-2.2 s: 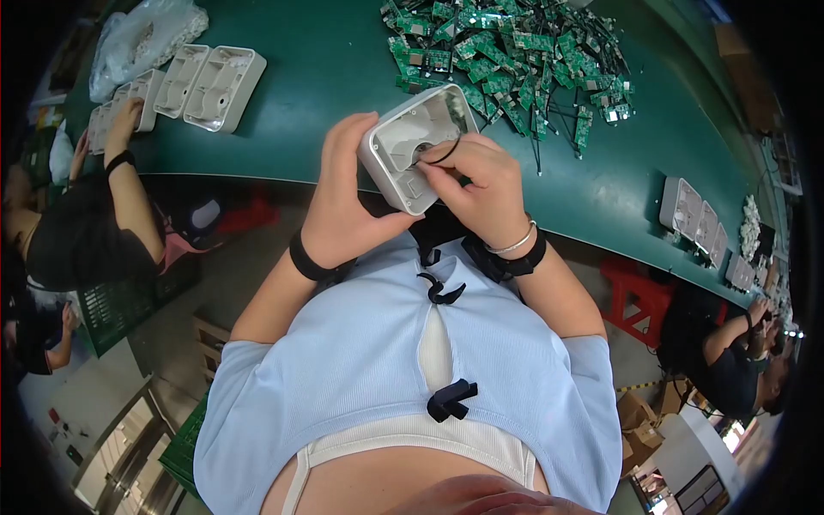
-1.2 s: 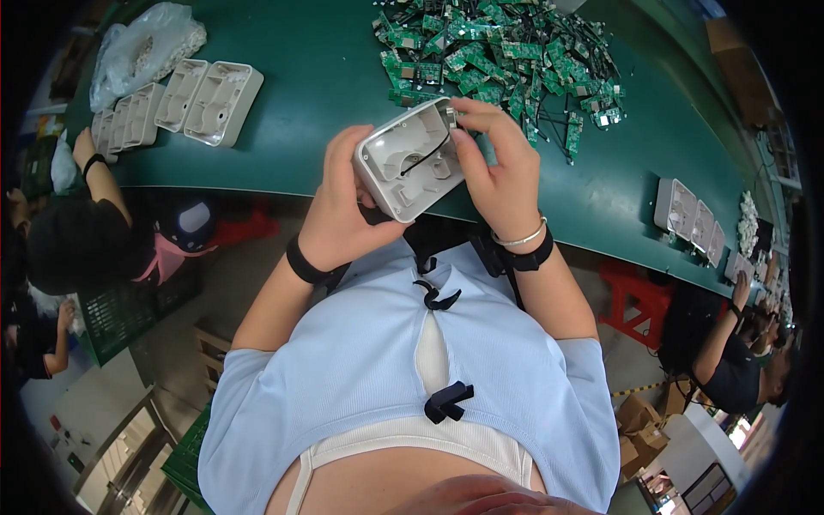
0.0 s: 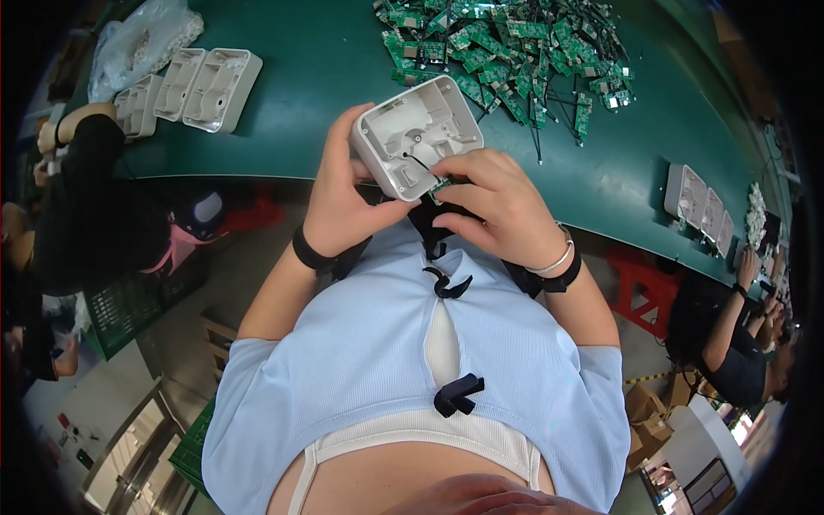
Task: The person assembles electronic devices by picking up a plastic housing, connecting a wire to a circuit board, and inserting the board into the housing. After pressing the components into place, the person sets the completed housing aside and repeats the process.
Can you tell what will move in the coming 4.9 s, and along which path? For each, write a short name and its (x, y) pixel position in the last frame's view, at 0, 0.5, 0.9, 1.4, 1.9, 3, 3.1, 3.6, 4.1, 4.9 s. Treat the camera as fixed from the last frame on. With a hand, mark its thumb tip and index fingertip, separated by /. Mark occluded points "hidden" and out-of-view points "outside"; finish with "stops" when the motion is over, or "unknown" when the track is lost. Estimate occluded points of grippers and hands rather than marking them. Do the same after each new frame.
white plastic housing: (417, 136) (394, 141) (391, 147) (576, 161) (664, 190) (685, 191) stops
white plastic housing: (221, 90) (221, 90) (221, 90) (222, 91) (275, 109) (396, 150) (405, 151) (449, 142) (455, 150) (446, 147)
white plastic housing: (179, 84) (179, 84) (179, 84) (181, 82) (232, 83) (340, 95) stops
green circuit board with black wire: (439, 189) (432, 198) (425, 203) (543, 219) (635, 215) hidden hidden hidden hidden hidden
green circuit board with black wire: hidden hidden hidden hidden hidden (533, 98) (545, 73) (539, 130) (498, 153) (486, 152)
left hand: (414, 202)/(370, 108) (409, 205)/(369, 113) (364, 201)/(315, 104) (228, 124)/(190, 99) (267, 146)/(235, 120) (389, 203)/(362, 161) (393, 202)/(371, 158) (426, 192)/(404, 108) (443, 197)/(415, 110) (430, 198)/(401, 102)
right hand: (453, 207)/(448, 197) (439, 189)/(435, 173) (447, 198)/(427, 190) (559, 218)/(546, 205) (642, 217)/(639, 206) (560, 114)/(559, 111) (581, 104)/(574, 104) (469, 161)/(466, 153) (447, 173)/(446, 165) (499, 169)/(500, 153)

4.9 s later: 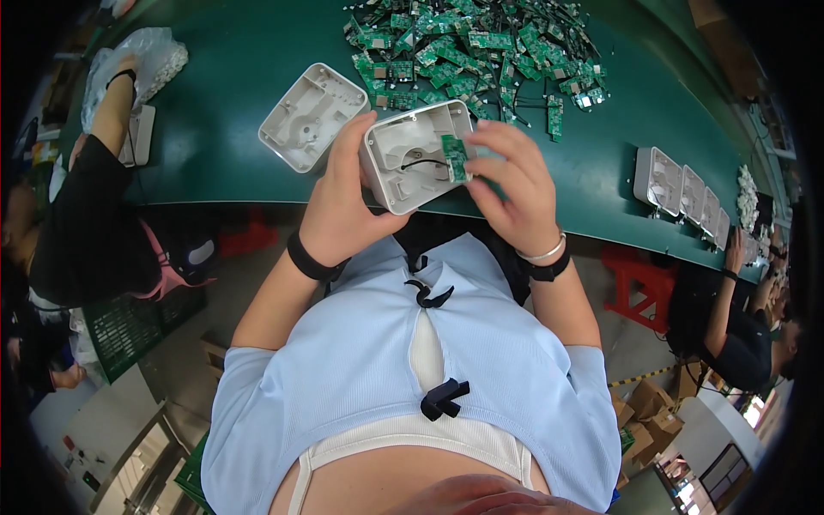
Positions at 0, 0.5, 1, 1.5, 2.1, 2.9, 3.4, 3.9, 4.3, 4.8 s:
white plastic housing: (417, 156) (426, 162) (426, 162) (426, 160) (589, 174) (638, 160) stops
white plastic housing: (313, 116) (313, 116) (313, 116) (313, 116) (313, 116) (319, 121) (352, 151) (377, 143) stops
green circuit board with black wire: (456, 157) (433, 219) (427, 221) (425, 222) (583, 224) hidden hidden hidden hidden hidden
green circuit board with black wire: hidden hidden hidden hidden hidden hidden (465, 97) (473, 109) (445, 121) (446, 128)
left hand: (407, 207)/(371, 116) (412, 208)/(378, 124) (417, 211)/(375, 121) (416, 211)/(373, 120) (312, 178)/(240, 111) (324, 175)/(258, 115) (351, 209)/(294, 136) (382, 206)/(331, 119) (387, 207)/(336, 118) (393, 206)/(341, 120)
right hand: (471, 173)/(469, 156) (445, 231)/(439, 218) (436, 225)/(441, 217) (433, 211)/(429, 190) (591, 229)/(584, 214) (606, 157)/(608, 141) (486, 87)/(477, 90) (416, 152)/(414, 142) (397, 169)/(397, 159) (400, 170)/(398, 164)

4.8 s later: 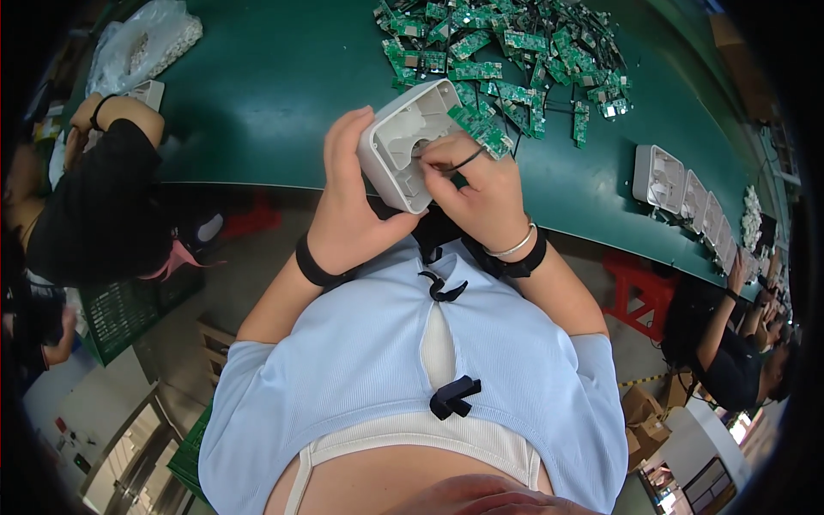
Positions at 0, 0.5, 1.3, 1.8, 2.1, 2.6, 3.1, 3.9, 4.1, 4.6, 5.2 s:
white plastic housing: (415, 144) (412, 145) (409, 142) (415, 140) (485, 166) (623, 164) (646, 182) (661, 181) stops
green circuit board with black wire: (480, 130) (441, 120) (426, 204) (424, 203) (470, 230) (598, 195) hidden hidden hidden hidden hidden
left hand: (417, 204)/(372, 111) (404, 207)/(370, 114) (402, 201)/(360, 108) (405, 204)/(366, 111) (444, 221)/(426, 110) (415, 188)/(411, 108) (409, 187)/(406, 120) (373, 165)/(359, 109) (375, 165)/(365, 111) (302, 93)/(259, 60) (189, 87)/(149, 98)
right hand: (429, 168)/(427, 162) (451, 163)/(454, 151) (438, 213)/(430, 202) (425, 196)/(428, 185) (485, 228)/(479, 221) (605, 197)/(606, 190) (641, 219)/(641, 210) (604, 194)/(606, 185) (600, 189)/(602, 184) stops

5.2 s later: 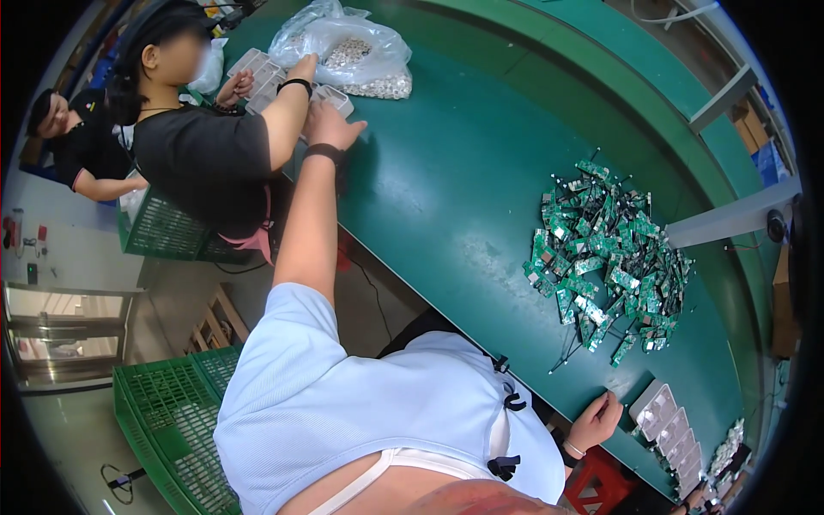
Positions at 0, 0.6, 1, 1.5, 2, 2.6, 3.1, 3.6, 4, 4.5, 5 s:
white plastic housing: (330, 107) (326, 118) (327, 116) (357, 150) (462, 258) (477, 282) (502, 297) (510, 305) (508, 304) (507, 301) (504, 298)
green circuit board with black wire: hidden hidden hidden hidden hidden (585, 312) (600, 305) (550, 287) (542, 294) stops
left hand: (362, 124)/(325, 102) (395, 171)/(363, 129) (389, 156)/(354, 123) (396, 183)/(369, 162) (460, 334)/(463, 298) (441, 298)/(451, 236) (469, 329)/(481, 250) (484, 336)/(501, 270) (485, 341)/(498, 275) (483, 343)/(496, 266) (481, 339)/(492, 262)
right hand: (605, 397)/(608, 393) (608, 396)/(611, 390) (607, 396)/(609, 392) (606, 398)/(609, 393) (606, 393)/(609, 391) (568, 334)/(577, 329) (549, 318)/(552, 313) (507, 316)/(511, 314) (501, 319)/(506, 317) (512, 320)/(515, 315) (535, 299)/(547, 290)

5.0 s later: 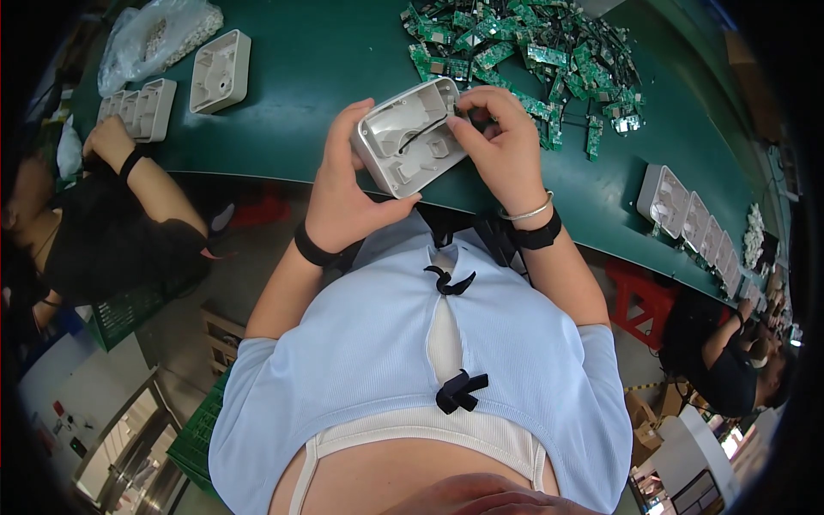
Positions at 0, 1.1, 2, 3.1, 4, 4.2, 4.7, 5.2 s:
white plastic housing: (411, 136) (409, 136) (442, 149) (638, 183) stops
white plastic housing: (220, 72) (220, 72) (220, 72) (353, 108) (423, 150) (437, 151) (443, 152) (444, 153)
green circuit board with black wire: (453, 107) (435, 189) (449, 212) (627, 220) hidden hidden hidden hidden
green circuit board with black wire: hidden hidden hidden hidden (513, 110) (528, 111) (492, 124) (480, 129)
left hand: (413, 195)/(370, 105) (410, 195)/(360, 107) (368, 185)/(345, 105) (331, 169)/(327, 160) (398, 208)/(370, 130) (410, 206)/(380, 122) (424, 208)/(406, 121) (428, 213)/(405, 118)
right hand: (451, 121)/(458, 104) (444, 194)/(442, 180) (468, 210)/(456, 199) (631, 219)/(632, 208) (528, 133)/(527, 128) (486, 151)/(485, 141) (458, 171)/(457, 164) (479, 172)/(478, 161)

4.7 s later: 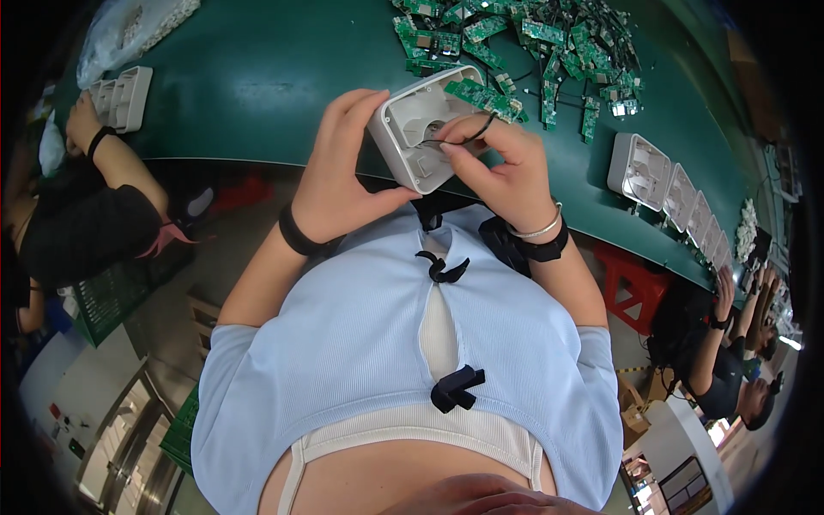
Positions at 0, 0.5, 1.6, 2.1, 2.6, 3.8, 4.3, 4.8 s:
white plastic housing: (427, 129) (429, 129) (428, 122) (438, 128) (470, 137) (654, 186) stops
green circuit board with black wire: (485, 99) (472, 104) (459, 159) (450, 194) (445, 202) hidden hidden hidden
green circuit board with black wire: hidden hidden hidden hidden hidden (573, 113) (537, 82) (566, 74)
left hand: (409, 189)/(389, 94) (413, 195)/(389, 92) (399, 185)/(381, 91) (414, 194)/(386, 93) (415, 195)/(396, 97) (387, 180)/(401, 132) (356, 123)/(339, 79) (246, 60)/(224, 57)
right hand: (446, 150)/(446, 141) (470, 150)/(469, 139) (475, 164)/(466, 146) (457, 210)/(454, 191) (459, 203)/(448, 189) (651, 224)/(649, 208) (541, 104)/(549, 105) (586, 106)/(575, 90)

